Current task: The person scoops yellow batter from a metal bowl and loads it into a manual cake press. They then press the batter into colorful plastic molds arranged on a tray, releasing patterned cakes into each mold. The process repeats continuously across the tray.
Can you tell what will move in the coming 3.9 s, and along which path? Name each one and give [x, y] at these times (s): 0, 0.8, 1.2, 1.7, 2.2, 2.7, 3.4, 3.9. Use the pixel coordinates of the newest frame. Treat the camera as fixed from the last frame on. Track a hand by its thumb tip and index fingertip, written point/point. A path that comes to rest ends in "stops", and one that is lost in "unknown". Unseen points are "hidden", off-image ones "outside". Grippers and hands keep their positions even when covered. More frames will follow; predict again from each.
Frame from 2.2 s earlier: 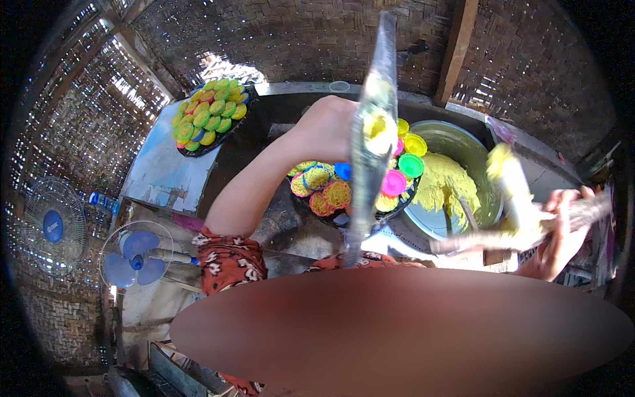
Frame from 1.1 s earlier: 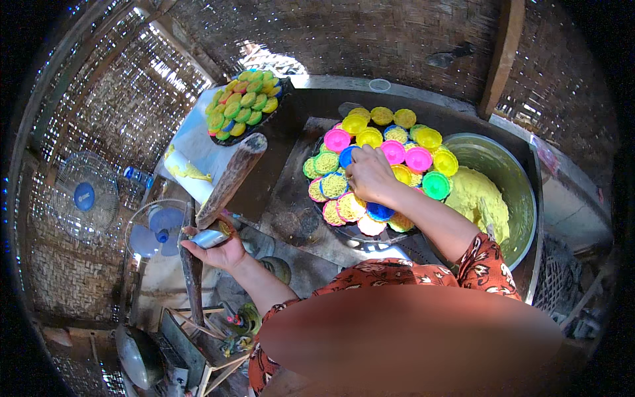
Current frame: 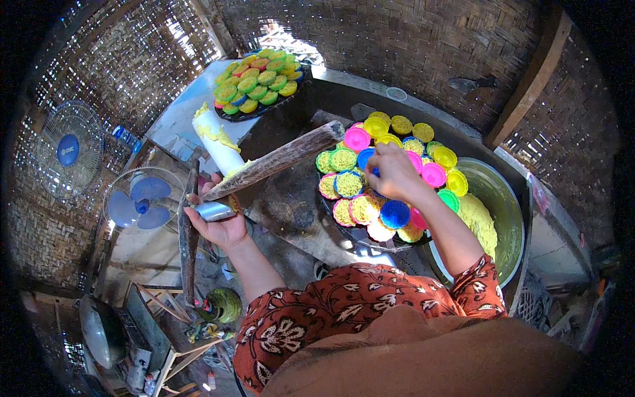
wooden press handle with metal cylinder: [198, 215] [190, 220] [180, 230] [196, 202] [206, 192] [191, 206] [322, 189] [492, 249]
wooden press handle with white plunger: [246, 173] [232, 171] [177, 171] [193, 143] [204, 135] [186, 148] [430, 243] [441, 274]
wooden batter spatula: [491, 257] [491, 257] [491, 257] [480, 250] [486, 235] [462, 233] [514, 258] [536, 292]
left hand: [182, 213]/[187, 198] [174, 221]/[178, 202] [164, 227]/[167, 206] [179, 197]/[191, 170] [188, 186]/[197, 164] [171, 202]/[180, 174] [357, 212]/[371, 170] [486, 265]/[497, 247]
right hand: [372, 176]/[372, 173] [368, 182]/[358, 173] [481, 199]/[494, 199] [485, 262]/[484, 252] [493, 243]/[492, 239] [469, 248]/[465, 239] [522, 278]/[514, 274] [541, 309]/[550, 288]

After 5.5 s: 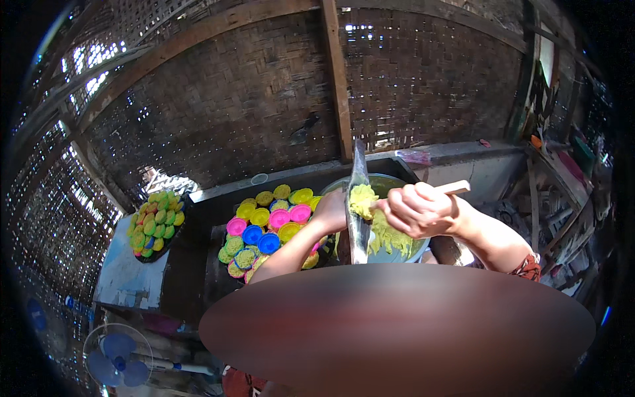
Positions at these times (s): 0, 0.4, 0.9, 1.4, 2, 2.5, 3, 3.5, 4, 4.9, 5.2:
wooden press handle with metal cylinder: [359, 202] [363, 174] [355, 178] [350, 184] [264, 165] [273, 193] [294, 233] [282, 219] [289, 215] [289, 232] [293, 235]
wooden press handle with white plunger: hidden [379, 217] [380, 216] [368, 229] [334, 217] [350, 244] [380, 215] [300, 201] [290, 197] [305, 201] [305, 210]
wooden batter spatula: [407, 198] [406, 158] [396, 179] [393, 181] [414, 206] [432, 228] hidden hidden hidden hidden hidden
left hand: [368, 211]/[359, 199] [366, 185]/[359, 171] [360, 181]/[355, 168] [361, 191]/[360, 181] [285, 176]/[287, 162] [280, 216]/[284, 201] [312, 247]/[313, 212] [294, 237]/[288, 213] [298, 231]/[291, 212] [216, 172]/[238, 154] [224, 185]/[238, 181]
right hand: [395, 204]/[396, 198] [422, 181]/[425, 170] [407, 191]/[410, 179] [402, 191]/[405, 181] [378, 220]/[381, 205] [392, 222]/[334, 231] [406, 227]/[382, 181] [313, 262]/[300, 208] [296, 256]/[283, 196] [362, 190]/[358, 247] [346, 198]/[355, 241]

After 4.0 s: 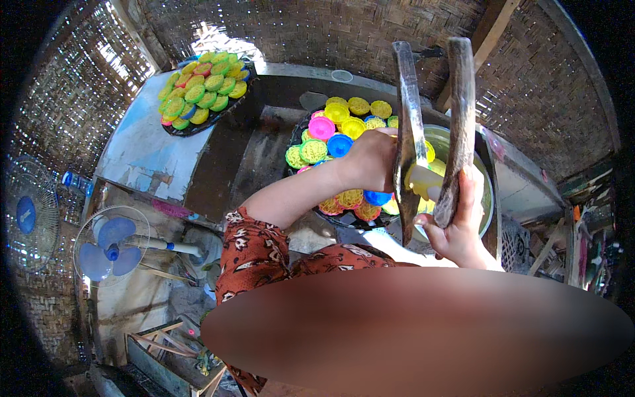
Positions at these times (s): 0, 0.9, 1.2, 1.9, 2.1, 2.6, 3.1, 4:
wooden press handle with metal cylinder: [409, 159] [411, 183] [405, 184] [398, 178] [392, 183] [390, 181] [379, 156] [473, 204]
wooden press handle with white plunger: [454, 164] [452, 168] [434, 168] [420, 161] [416, 168] [413, 168] [415, 165] [498, 213]
left hand: [410, 181]/[413, 157] [347, 64]/[383, 58] [333, 80]/[358, 84] [328, 84]/[344, 93] [321, 88]/[338, 98] [314, 90]/[337, 100] [312, 70]/[335, 81] [395, 215]/[400, 191]
right hand: [416, 220]/[459, 166] [500, 193]/[451, 225] [479, 185]/[449, 218] [465, 188]/[453, 214] [456, 193]/[446, 220] [454, 199]/[443, 212] [449, 221]/[445, 213] [492, 270]/[473, 257]

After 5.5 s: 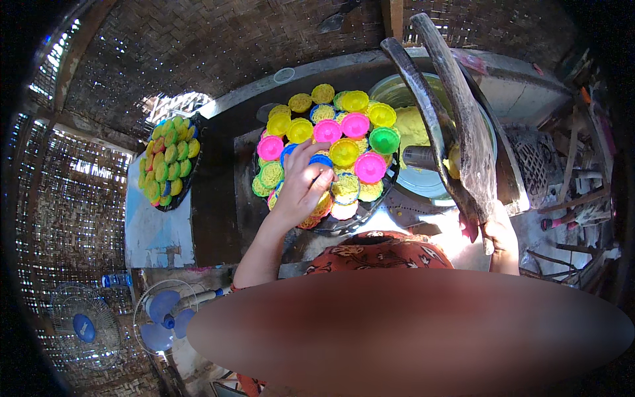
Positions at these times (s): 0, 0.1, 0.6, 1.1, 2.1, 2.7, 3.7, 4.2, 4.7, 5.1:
wooden press handle with metal cylinder: [437, 154] [436, 154] [432, 154] [332, 171] [323, 152] [325, 159] [339, 150] [332, 138] [344, 124] [295, 91]
wooden press handle with white plunger: [474, 149] [473, 147] [468, 144] [360, 140] [327, 126] [330, 137] [348, 123] [354, 119] [369, 106] [326, 84]
left hand: [330, 175]/[333, 179] [332, 179]/[337, 183] [347, 192]/[348, 184] [196, 86]/[241, 45] [221, 108]/[237, 98] [223, 112]/[241, 105] [318, 126]/[336, 128] [313, 139]/[331, 153] [328, 180]/[320, 156] [335, 104]/[314, 96]
right hand: [491, 226]/[466, 204] [489, 227]/[465, 207] [486, 225]/[462, 205] [427, 150]/[396, 180] [380, 119]/[397, 152] [386, 132]/[411, 163] [401, 136]/[416, 170] [399, 136]/[405, 166] [418, 129]/[418, 164] [371, 122]/[370, 138]

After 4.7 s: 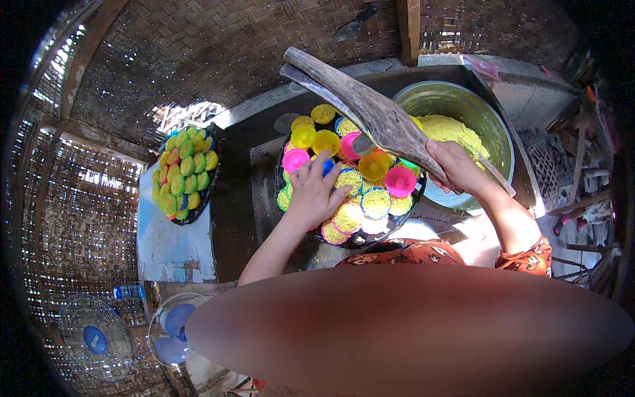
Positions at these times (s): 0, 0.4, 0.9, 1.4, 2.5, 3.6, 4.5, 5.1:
wooden press handle with metal cylinder: [362, 137] [318, 106] [437, 166] [403, 200] [414, 131] [419, 124] [431, 135] [443, 140]
wooden press handle with white plunger: [385, 119] [347, 99] [490, 201] [541, 239] [549, 157] [526, 127] [514, 130] [510, 133]
left hand: [347, 190]/[337, 167] [355, 118]/[335, 111] [402, 189]/[403, 178] [415, 204]/[427, 189] [395, 109]/[418, 109] [405, 103]/[425, 106] [435, 119]/[444, 120] [456, 127]/[459, 119]
right hand: [430, 140]/[431, 172] [390, 135]/[387, 149] [445, 204]/[451, 174] [582, 222]/[602, 190] [587, 174]/[583, 171] [563, 138]/[564, 134] [527, 130]/[518, 115] [523, 152]/[518, 116]

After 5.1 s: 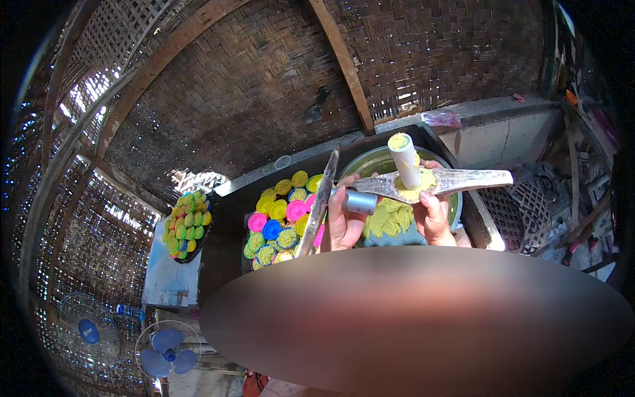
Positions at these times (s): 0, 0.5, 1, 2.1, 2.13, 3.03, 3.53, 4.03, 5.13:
wooden press handle with metal cylinder: [332, 200] [338, 205] [339, 205] [340, 208] [340, 208] [314, 203] [317, 203] [304, 207] [172, 308]
wooden press handle with white plunger: [413, 180] [401, 175] [405, 175] [405, 178] [405, 178] [349, 147] [352, 145] [323, 152] [216, 270]
wooden batter spatula: [438, 221] [438, 221] [438, 221] [438, 221] [438, 221] [438, 221] [438, 221] [438, 221] [388, 204]
left hand: [341, 188]/[352, 180] [332, 186]/[360, 182] [336, 187]/[365, 184] [338, 190]/[358, 193] [337, 190]/[358, 193] [306, 185]/[340, 173] [310, 183]/[341, 170] [293, 190]/[325, 173] [161, 320]/[169, 292]
right hand: [424, 194]/[428, 160] [374, 225]/[380, 178] [373, 221]/[384, 179] [373, 223]/[381, 184] [373, 223]/[381, 184] [436, 265]/[438, 260] [464, 266]/[462, 251] [463, 246]/[466, 232] [389, 207]/[390, 206]

